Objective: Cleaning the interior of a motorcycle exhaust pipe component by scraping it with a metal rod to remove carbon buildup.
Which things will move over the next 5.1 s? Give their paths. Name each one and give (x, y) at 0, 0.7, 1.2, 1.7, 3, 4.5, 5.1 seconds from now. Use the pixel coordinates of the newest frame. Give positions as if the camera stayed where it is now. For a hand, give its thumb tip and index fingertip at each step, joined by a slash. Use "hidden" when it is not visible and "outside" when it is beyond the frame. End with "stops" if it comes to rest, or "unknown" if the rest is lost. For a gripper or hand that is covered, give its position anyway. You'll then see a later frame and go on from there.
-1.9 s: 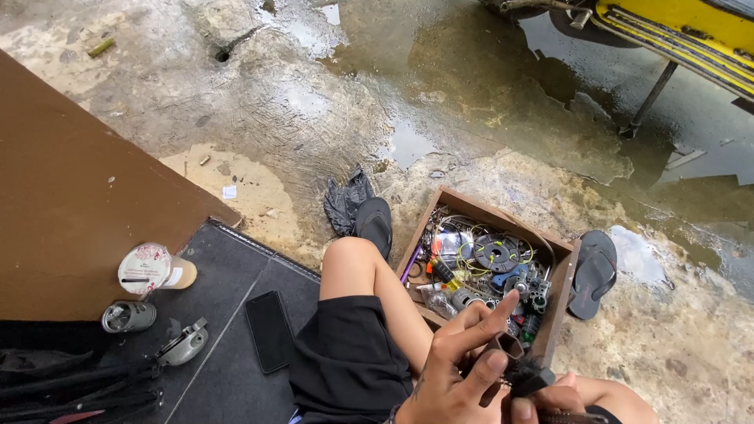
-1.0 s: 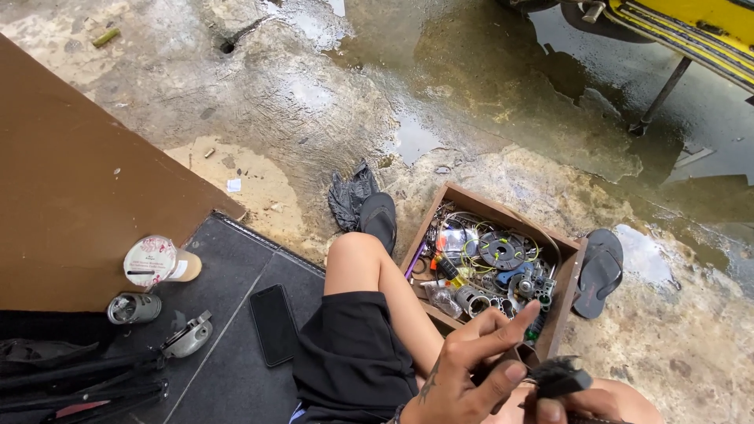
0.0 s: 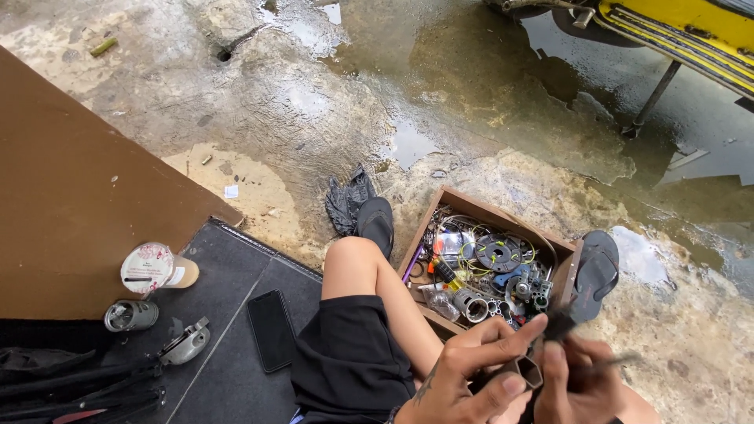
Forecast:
rusty hexagonal metal tube: (515, 378) (476, 348) (465, 335) (498, 360) (485, 347) (490, 352) (467, 338)
thin silver metal rod: (595, 366) (534, 300) (567, 310) (578, 409) (583, 409) (556, 397) (589, 417)
left hand: (513, 378)/(543, 330) (475, 334)/(500, 297) (508, 342)/(499, 311) (543, 361)/(539, 324) (544, 365)/(532, 302) (545, 379)/(537, 312) (514, 346)/(505, 288)
right hand: (556, 353)/(563, 349) (517, 300)/(527, 308) (588, 312)/(575, 306) (637, 412)/outside (590, 421)/(597, 403) (562, 407)/(570, 395) outside/(619, 416)

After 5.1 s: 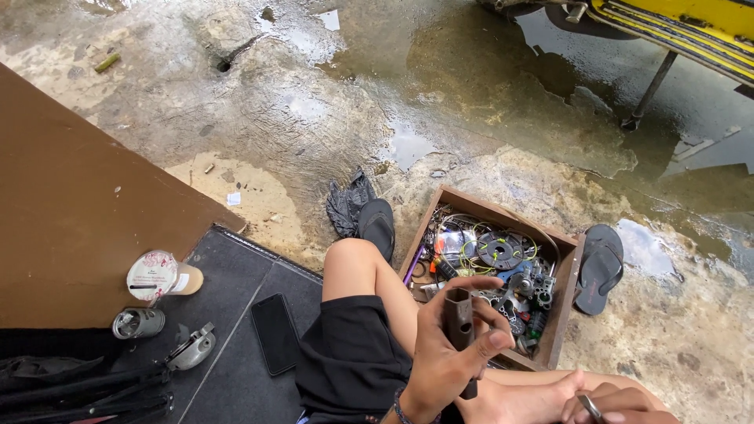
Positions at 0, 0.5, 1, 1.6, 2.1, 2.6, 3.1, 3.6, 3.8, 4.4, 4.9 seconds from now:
rusty hexagonal metal tube: (461, 330) (485, 355) (503, 363) (509, 366) (500, 364) (514, 376) (519, 370) (518, 377) (509, 384) (483, 370) (483, 369)
thin silver metal rod: (590, 409) (578, 403) (554, 399) (543, 386) outside outside outside outside outside (515, 394) (516, 388)
left hand: (506, 335)/(497, 280) (474, 310)/(526, 293) (506, 337)/(516, 312) (516, 357)/(530, 337) (498, 353)/(521, 339) (514, 368)/(533, 353) (525, 372)/(538, 353) (524, 382)/(534, 362) (514, 393)/(526, 368) (475, 380)/(497, 350) (477, 380)/(494, 347)
right hand: (619, 416)/(620, 406) (596, 419)/(596, 395) (554, 401)/(566, 385) (542, 399)/(552, 389) (533, 407)/(538, 398) (546, 407)/(558, 411) (550, 403)/(561, 410) (543, 411)/outside (542, 413)/outside (516, 402)/(529, 408) (519, 398)/(533, 399)

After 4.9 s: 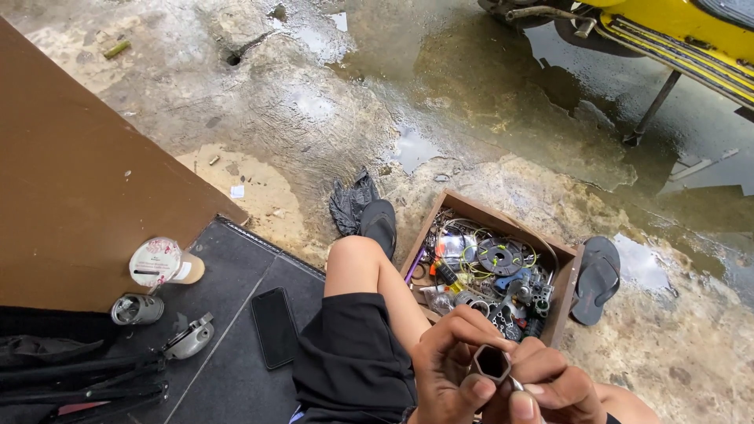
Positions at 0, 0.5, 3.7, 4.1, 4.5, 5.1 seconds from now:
rusty hexagonal metal tube: (490, 369) (491, 374) (519, 389) (519, 393) (519, 392) (481, 366)
thin silver metal rod: (518, 389) (519, 390) hidden (534, 417) (533, 416) (547, 422)
left hand: (485, 379)/(500, 347) (485, 385)/(501, 353) (513, 389)/(532, 364) (511, 393)/(530, 371) (512, 395)/(529, 372) (536, 394)/(521, 344)

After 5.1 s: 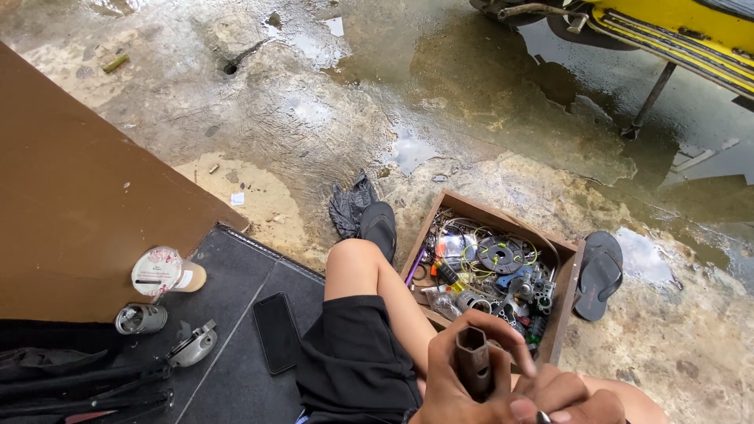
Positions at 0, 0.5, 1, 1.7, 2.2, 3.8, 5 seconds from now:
rusty hexagonal metal tube: (475, 363) (469, 367) (468, 362) (476, 365) (487, 361) (454, 349) (523, 418)
thin silver metal rod: (544, 417) (542, 411) (546, 400) outside (551, 399) outside (561, 423)
left hand: (528, 388)/(515, 340) (524, 404)/(512, 346) (531, 402)/(516, 325) (530, 385)/(514, 314) (535, 377)/(523, 319) (493, 350)/(480, 291) outside/(526, 392)
right hand: (525, 410)/(559, 417) (551, 419)/(560, 414) (558, 410)/(569, 405) (544, 411)/(558, 420) (559, 414)/(575, 418) outside outside

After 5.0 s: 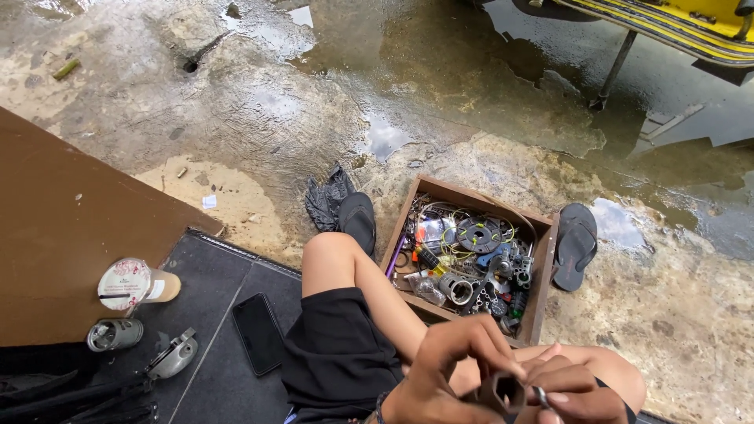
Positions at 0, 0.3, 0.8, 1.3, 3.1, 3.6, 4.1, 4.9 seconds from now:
rusty hexagonal metal tube: (500, 397) (510, 396) (495, 367) (484, 373) hidden hidden (490, 378) (493, 372)
thin silver metal rod: (541, 397) (570, 403) (561, 390) (548, 383) hidden hidden outside outside
left hand: (503, 407)/(502, 371) (512, 416)/(522, 377) (501, 362)/(509, 343) (477, 333)/(498, 335) unknown
right hand: (546, 412)/(559, 402) (569, 412)/(597, 398) (563, 399)/(579, 396) (554, 392)/(565, 389) unknown

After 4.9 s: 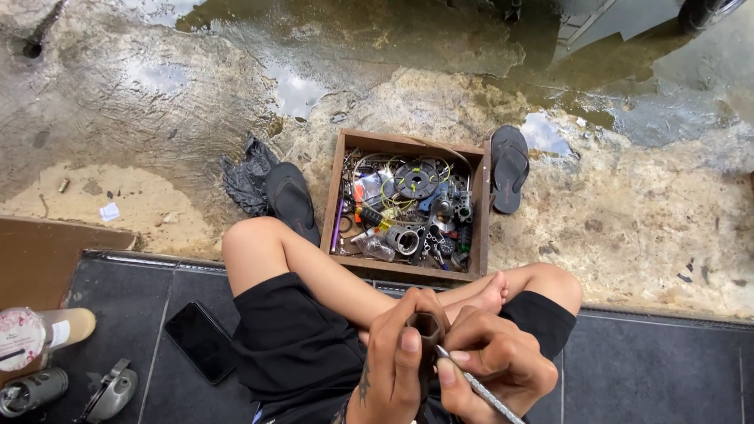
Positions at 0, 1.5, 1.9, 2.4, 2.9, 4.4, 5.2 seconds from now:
rusty hexagonal metal tube: (425, 342) (432, 338) (433, 339) (425, 340) (422, 342) (424, 322) (430, 324)
thin silver metal rod: (479, 387) (493, 387) (496, 387) (483, 390) (485, 394) (475, 362) (487, 362)
left hand: (416, 332)/(441, 338) (423, 330)/(444, 335) (427, 332)/(447, 336) (417, 331)/(440, 337) (415, 332)/(438, 341) (419, 316)/(436, 312) (423, 320)/(439, 317)
right hand: (444, 371)/(470, 377) (450, 364)/(473, 371) (451, 366)/(477, 375) (440, 371)/(466, 378) (439, 369)/(465, 378) (452, 342)/(477, 360) (461, 345)/(479, 359)

